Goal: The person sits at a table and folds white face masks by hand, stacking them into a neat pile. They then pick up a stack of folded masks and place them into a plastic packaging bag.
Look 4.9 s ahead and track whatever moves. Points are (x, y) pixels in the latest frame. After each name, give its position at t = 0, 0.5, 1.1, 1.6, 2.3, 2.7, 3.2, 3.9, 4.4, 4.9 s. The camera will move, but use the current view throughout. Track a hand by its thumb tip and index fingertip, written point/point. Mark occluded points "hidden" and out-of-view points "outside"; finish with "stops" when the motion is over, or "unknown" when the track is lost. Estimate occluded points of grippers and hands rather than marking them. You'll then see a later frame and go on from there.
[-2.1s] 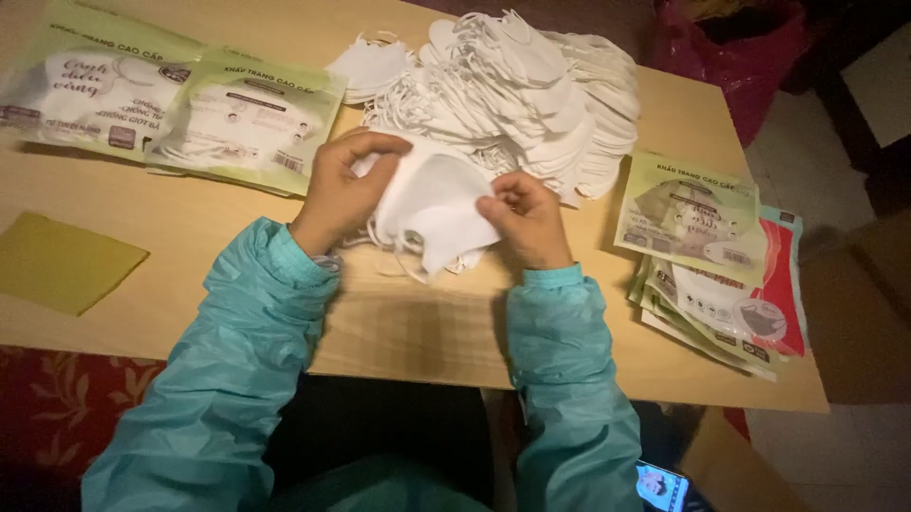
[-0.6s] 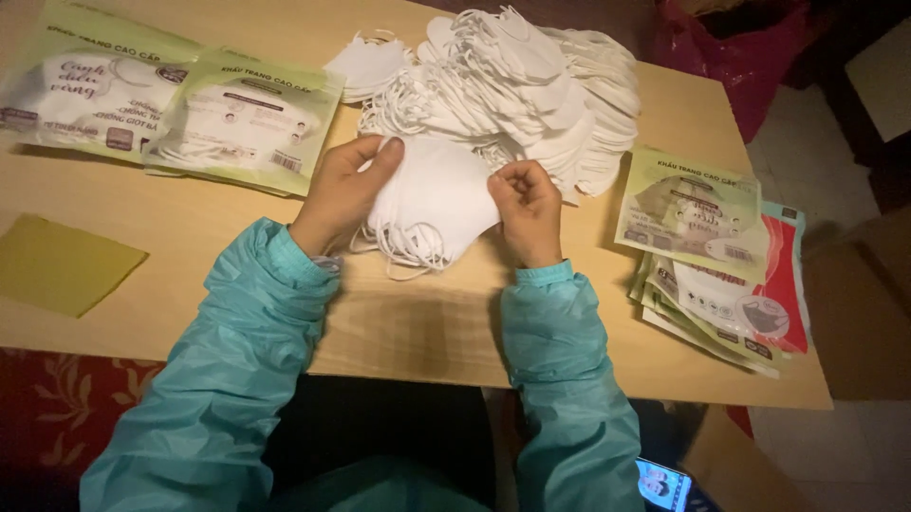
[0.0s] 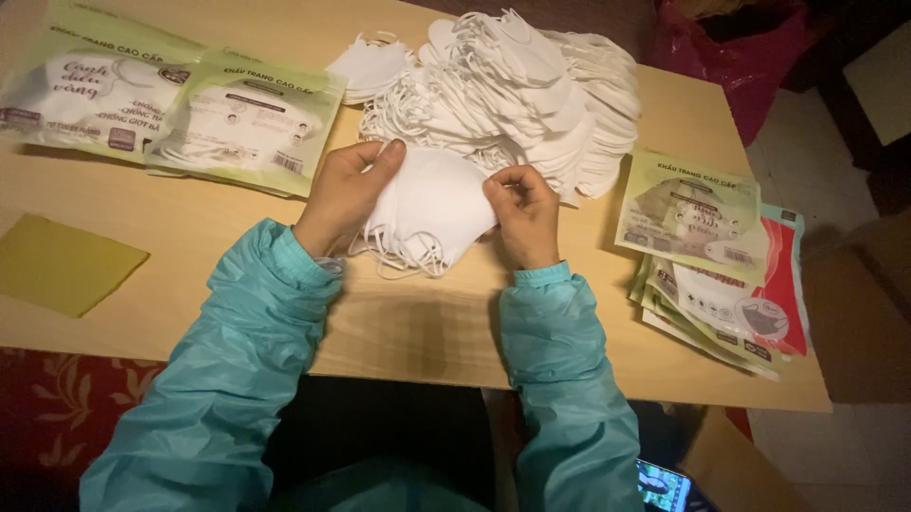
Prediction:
stack of white face masks: (426, 202) (409, 192) (403, 175) (407, 177) (409, 191) (379, 161) (414, 193) (386, 159) (391, 170) (429, 217)
left hand: (399, 144)/(404, 155) (384, 132)/(394, 144) (379, 144)/(355, 77) (378, 146)/(379, 128) (400, 152)/(393, 146) (353, 110)/(348, 112) (395, 131)/(394, 147) (356, 113)/(350, 113) (365, 140)/(334, 77) (421, 179)/(414, 169)
right hand: (488, 182)/(491, 180) (540, 164)/(543, 165) (483, 194)/(488, 170) (497, 179)/(502, 179) (492, 177)/(491, 167) (486, 199)/(490, 193) (486, 178)/(491, 171) (437, 212)/(456, 172) (577, 164)/(582, 164) (480, 187)/(490, 166)

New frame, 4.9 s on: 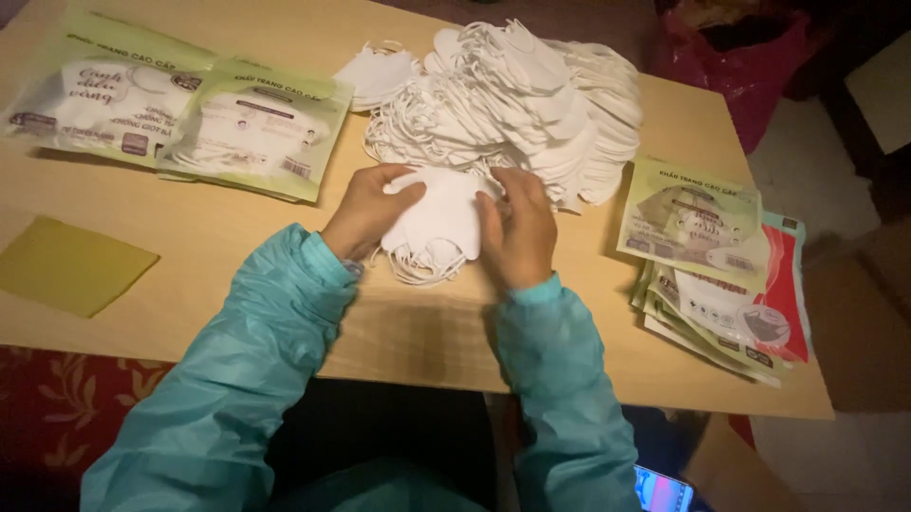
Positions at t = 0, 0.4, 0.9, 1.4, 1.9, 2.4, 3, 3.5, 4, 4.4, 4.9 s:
stack of white face masks: (434, 220) (431, 221) (437, 223) (408, 169) (378, 163) (397, 193) (422, 205) (424, 197) (418, 198) (415, 215) (369, 187)
left hand: (426, 184)/(420, 174) (419, 186)/(417, 179) (421, 186)/(424, 178) (369, 140)/(369, 128) (343, 150)/(315, 104) (359, 172)/(324, 115) (379, 172)/(394, 171) (369, 158)/(388, 174) (353, 151)/(375, 166) (389, 165)/(402, 169) (332, 157)/(302, 107)
right hand: (484, 192)/(494, 171) (511, 240)/(524, 235) (544, 267)/(563, 254) (490, 186)/(491, 175) (448, 226)/(469, 211) (493, 185)/(504, 172) (475, 187)/(476, 168) (493, 186)/(488, 171) (495, 188)/(491, 176) (465, 197)/(459, 187) (462, 223)/(483, 202)

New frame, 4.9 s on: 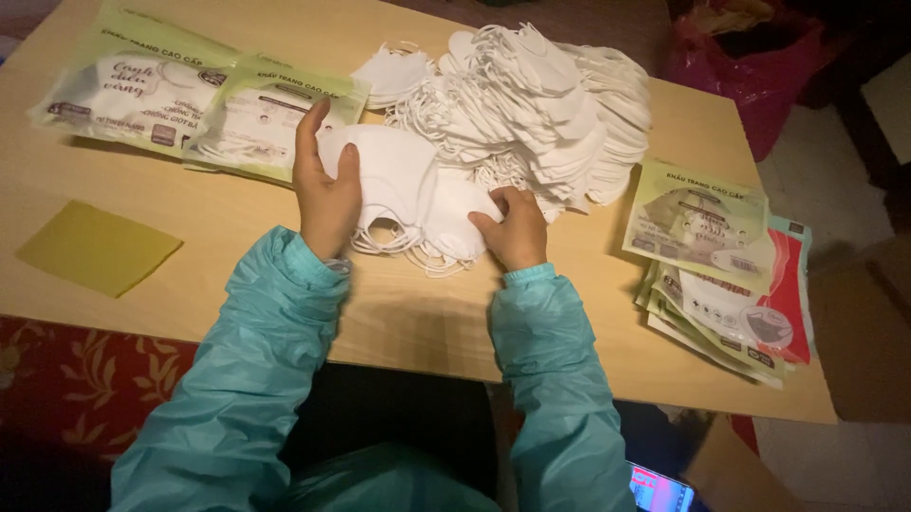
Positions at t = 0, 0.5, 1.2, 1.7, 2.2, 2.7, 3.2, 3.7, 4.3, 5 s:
stack of white face masks: (383, 179) (388, 188) (429, 201) (414, 204) (393, 172) (372, 163) (420, 210) (390, 173) (420, 215) (373, 163)
left hand: (348, 149)/(322, 101) (354, 163)/(379, 158) (371, 142)/(417, 166) (387, 159)/(397, 169) (365, 150)/(330, 106) (340, 144)/(344, 128) (401, 175)/(398, 161) (353, 152)/(348, 130) (417, 187)/(408, 169) (333, 132)/(332, 131)
right hand: (471, 218)/(492, 198) (561, 171)/(559, 170) (504, 183)/(498, 171) (538, 176)/(539, 171) (475, 201)/(493, 188) (518, 183)/(520, 181) (477, 189)/(475, 180) (477, 221)/(489, 210) (451, 211)/(466, 195) (460, 220)/(476, 202)

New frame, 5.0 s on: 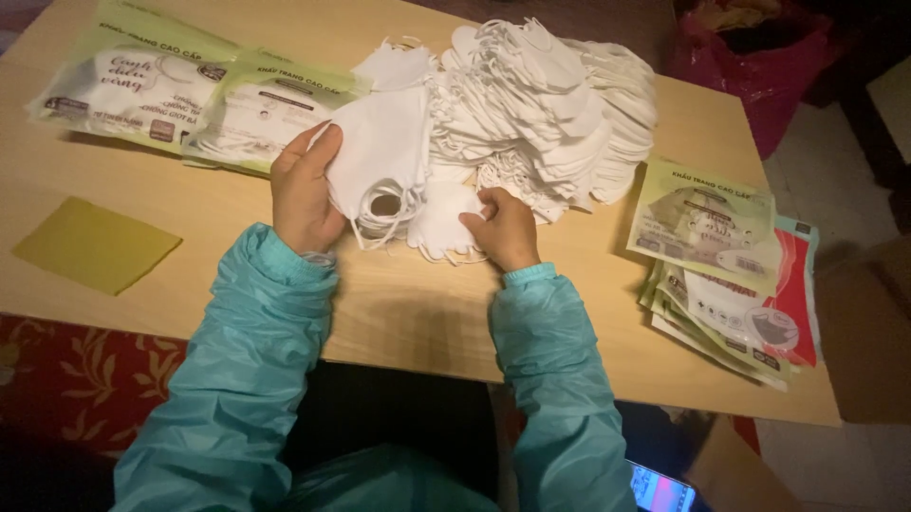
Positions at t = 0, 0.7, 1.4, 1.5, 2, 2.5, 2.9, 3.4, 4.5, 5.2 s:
stack of white face masks: (377, 159) (423, 205) (384, 158) (383, 157) (378, 156) (450, 209) (450, 208) (446, 205) (396, 150) (362, 134)
left hand: (337, 128)/(336, 126) (422, 176)/(413, 161) (346, 131)/(334, 126) (343, 127)/(331, 124) (341, 130)/(331, 126) (418, 146)/(432, 165) (415, 166)/(419, 172) (411, 153)/(425, 162) (355, 136)/(311, 94) (325, 136)/(330, 104)
right hand: (464, 218)/(480, 199) (460, 190)/(473, 180) (453, 220)/(480, 189) (464, 215)/(478, 202) (580, 169)/(581, 164) (513, 185)/(508, 188) (529, 176)/(526, 178) (501, 179)/(507, 173) (459, 228)/(480, 205) (529, 181)/(530, 175)

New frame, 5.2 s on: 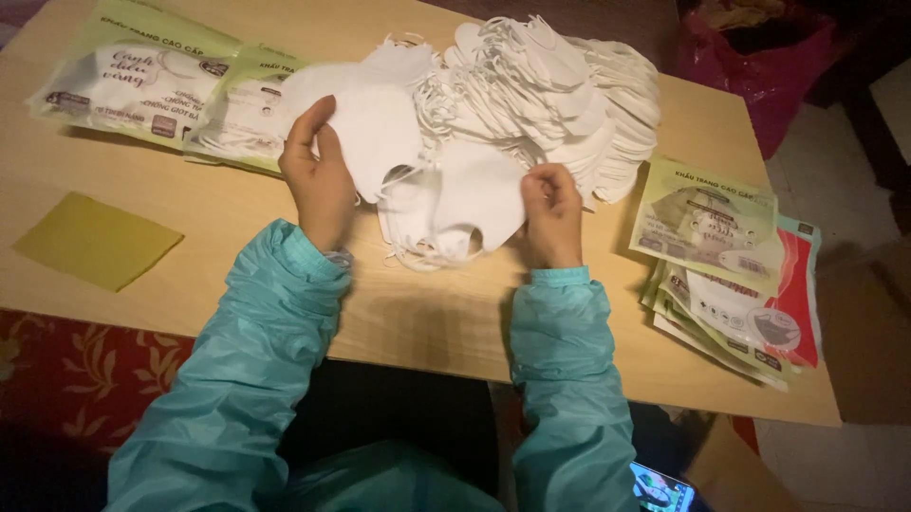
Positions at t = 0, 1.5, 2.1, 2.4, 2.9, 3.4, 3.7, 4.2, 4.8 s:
stack of white face masks: (363, 131) (377, 148) (425, 185) (372, 140) (377, 146) (392, 166) (425, 186) (406, 178) (396, 174)
left hand: (326, 133)/(331, 101) (339, 136)/(355, 118) (432, 168)/(424, 149) (334, 121)/(334, 105) (339, 125)/(338, 107) (362, 148)/(379, 132) (390, 139)/(401, 139) (384, 144)/(388, 138) (368, 144)/(371, 131)
right hand: (530, 179)/(531, 173) (483, 202)/(487, 201) (480, 184)/(482, 182) (432, 213)/(472, 185) (506, 200)/(528, 178) (548, 173)/(544, 168) (514, 179)/(506, 178) (499, 213)/(522, 192) (509, 196)/(521, 196)

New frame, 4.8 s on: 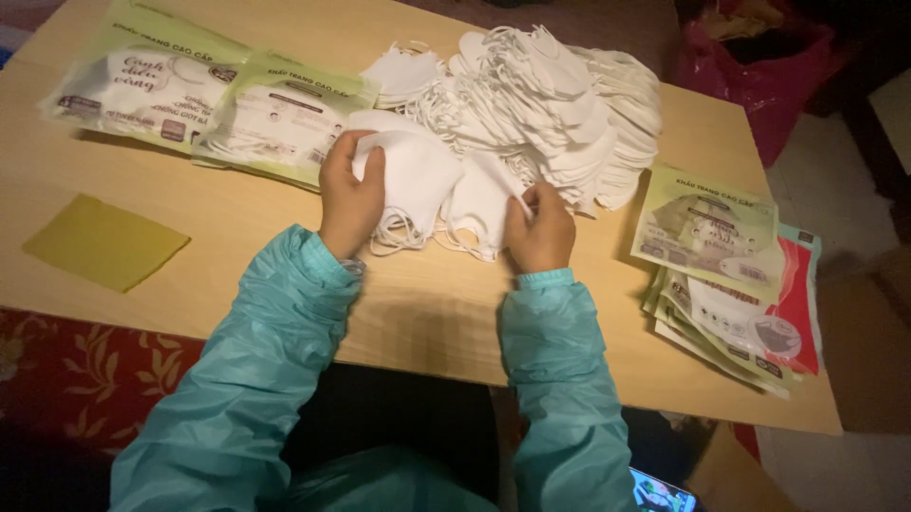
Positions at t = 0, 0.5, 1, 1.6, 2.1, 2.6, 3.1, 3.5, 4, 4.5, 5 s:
stack of white face masks: (403, 178) (434, 203) (418, 193) (408, 188) (408, 189) (407, 184) (433, 213) (414, 205) (412, 203) (491, 214) (481, 219)
left hand: (375, 149)/(379, 136) (431, 174)/(424, 158) (393, 157)/(394, 151) (387, 155)/(388, 148) (387, 158)/(389, 151) (378, 153)/(380, 148) (425, 183)/(419, 177) (392, 169)/(390, 167) (392, 168)/(390, 165) (463, 184)/(466, 176) (447, 173)/(456, 170)
right hand: (513, 201)/(525, 201) (477, 199)/(488, 193) (502, 215)/(523, 194) (526, 198)/(526, 198) (504, 217)/(527, 192) (554, 188)/(558, 183) (475, 206)/(476, 202) (500, 225)/(527, 216) (554, 207)/(570, 203) (560, 204)/(573, 199) (539, 209)/(550, 208)

